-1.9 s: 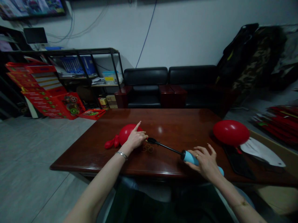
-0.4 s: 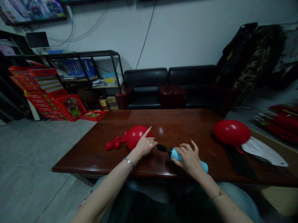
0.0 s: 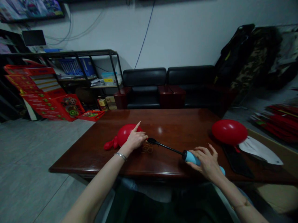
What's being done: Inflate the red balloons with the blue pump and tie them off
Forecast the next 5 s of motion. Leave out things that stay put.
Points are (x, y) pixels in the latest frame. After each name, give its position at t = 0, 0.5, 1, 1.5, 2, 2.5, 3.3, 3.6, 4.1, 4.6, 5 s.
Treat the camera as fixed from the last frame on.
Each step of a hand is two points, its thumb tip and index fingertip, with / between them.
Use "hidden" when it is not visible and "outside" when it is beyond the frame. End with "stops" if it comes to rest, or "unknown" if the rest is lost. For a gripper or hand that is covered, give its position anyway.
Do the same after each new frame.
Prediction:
inflated red balloon: (129, 135) (135, 137) (136, 138) (136, 138) (137, 138) (137, 137) (136, 137) (132, 137) stops
blue hand pump: (197, 160) (181, 153) (181, 155) (181, 154) (181, 156) (182, 157) (185, 159) (191, 158) (182, 151) (174, 147) (175, 144)
left hand: (148, 138)/(147, 139) (154, 139)/(155, 141) (154, 141)/(153, 143) (154, 141)/(154, 143) (155, 143)/(155, 145) (155, 144)/(155, 145) (153, 144)/(153, 144) (147, 142)/(148, 143) (149, 145)/(150, 145) stops
right hand: (190, 159)/(188, 151) (171, 151)/(171, 144) (169, 153)/(169, 142) (165, 150)/(165, 143) (165, 150)/(165, 147) (166, 151)/(167, 149) (169, 153)/(169, 150) (174, 150)/(175, 149) (167, 145)/(170, 143) (162, 141)/(165, 139) (163, 140)/(166, 134)

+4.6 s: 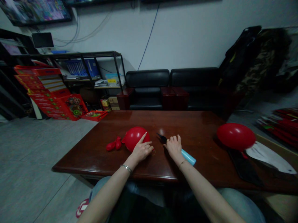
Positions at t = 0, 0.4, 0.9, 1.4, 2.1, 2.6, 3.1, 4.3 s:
inflated red balloon: (136, 139) (136, 139) (135, 139) (145, 143) (167, 146) (172, 149) (171, 150) (172, 162)
blue hand pump: (178, 151) (180, 148) (179, 149) (182, 145) stops
left hand: (151, 148)/(153, 149) (151, 148)/(153, 149) (151, 147)/(152, 147) (146, 135)/(149, 135) (150, 136)/(150, 134) (154, 147)/(158, 136) (154, 148)/(156, 157) (158, 153)/(160, 151)
right hand: (165, 143)/(168, 142) (166, 143)/(169, 136) (162, 144)/(164, 134) (147, 142)/(149, 130) (155, 143)/(153, 140) (159, 145)/(156, 144) (159, 151)/(156, 150) (164, 154)/(159, 156)

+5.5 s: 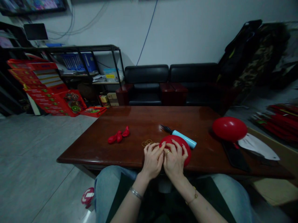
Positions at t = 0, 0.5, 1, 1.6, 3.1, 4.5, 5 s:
left hand: (162, 154)/(166, 144) (157, 156)/(159, 157) (156, 150)/(157, 153) (155, 142)/(152, 142) (160, 149)/(158, 148) (163, 152)/(161, 151) (162, 153)/(159, 151)
right hand: (166, 151)/(161, 148) (165, 156)/(163, 156) (166, 160)/(162, 159) (168, 159)/(162, 158) (167, 153)/(163, 153) stops

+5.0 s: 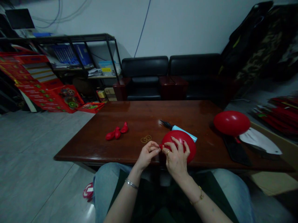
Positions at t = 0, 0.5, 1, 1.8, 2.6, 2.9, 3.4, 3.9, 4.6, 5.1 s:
inflated red balloon: (179, 147) (178, 147) (178, 147) (178, 145) (173, 143) (172, 147) (169, 147) (168, 148) stops
left hand: (161, 150)/(158, 148) (163, 148)/(157, 146) (163, 149)/(155, 148) (164, 145)/(156, 146) (166, 152)/(158, 149) (163, 148)/(164, 147) (166, 155)/(168, 153) (166, 159)/(162, 154) (167, 158)/(164, 154) (160, 153)/(159, 153)
right hand: (165, 150)/(162, 150) (165, 149)/(162, 149) (168, 148)/(162, 141) (170, 146)/(164, 139) (166, 149)/(164, 151) (168, 150)/(164, 151) (166, 151)/(161, 153) (165, 155)/(161, 157) (167, 155)/(162, 159) (168, 157)/(163, 159)

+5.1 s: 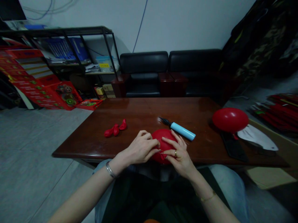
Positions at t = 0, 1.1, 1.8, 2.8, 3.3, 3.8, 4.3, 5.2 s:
inflated red balloon: (164, 146) (164, 147) (167, 152) stops
yellow rubber band: hidden hidden hidden (164, 148) (163, 146) (165, 146) (166, 147) (169, 144)
left hand: (158, 150)/(157, 150) (163, 152)/(165, 146) (167, 157)/(169, 160) (159, 142)/(161, 142) (160, 142)/(161, 142) (160, 144)/(162, 143) (160, 143)/(162, 143) (163, 146)/(166, 145)
right hand: (166, 154)/(161, 155) (164, 149)/(159, 147) (163, 148)/(156, 145) (167, 142)/(166, 133) (165, 148)/(163, 140) (169, 147)/(165, 146) (170, 146)/(168, 148) (174, 140)/(174, 130)

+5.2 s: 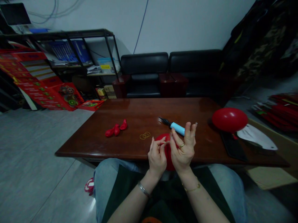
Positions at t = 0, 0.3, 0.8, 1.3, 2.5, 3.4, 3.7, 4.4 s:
inflated red balloon: (168, 152) (168, 152) (168, 153) (166, 153) (166, 153) (166, 153) (166, 152) (162, 147)
yellow rubber band: (168, 142) (167, 143) (166, 144) (163, 152) (159, 155) (157, 161) (156, 154) (160, 148)
left hand: (163, 145)/(165, 144) (162, 145)/(165, 144) (160, 142)/(162, 144) (162, 154)/(164, 153) (159, 149)/(157, 149) (156, 168)/(154, 170) (144, 150)/(153, 162) (162, 151)/(161, 140)
right hand: (173, 139)/(173, 129) (171, 139)/(169, 129) (161, 146)/(165, 132) (161, 148)/(157, 147) (160, 153)/(157, 155) (161, 151)/(157, 153) (162, 149)/(158, 150) (164, 147)/(160, 146)

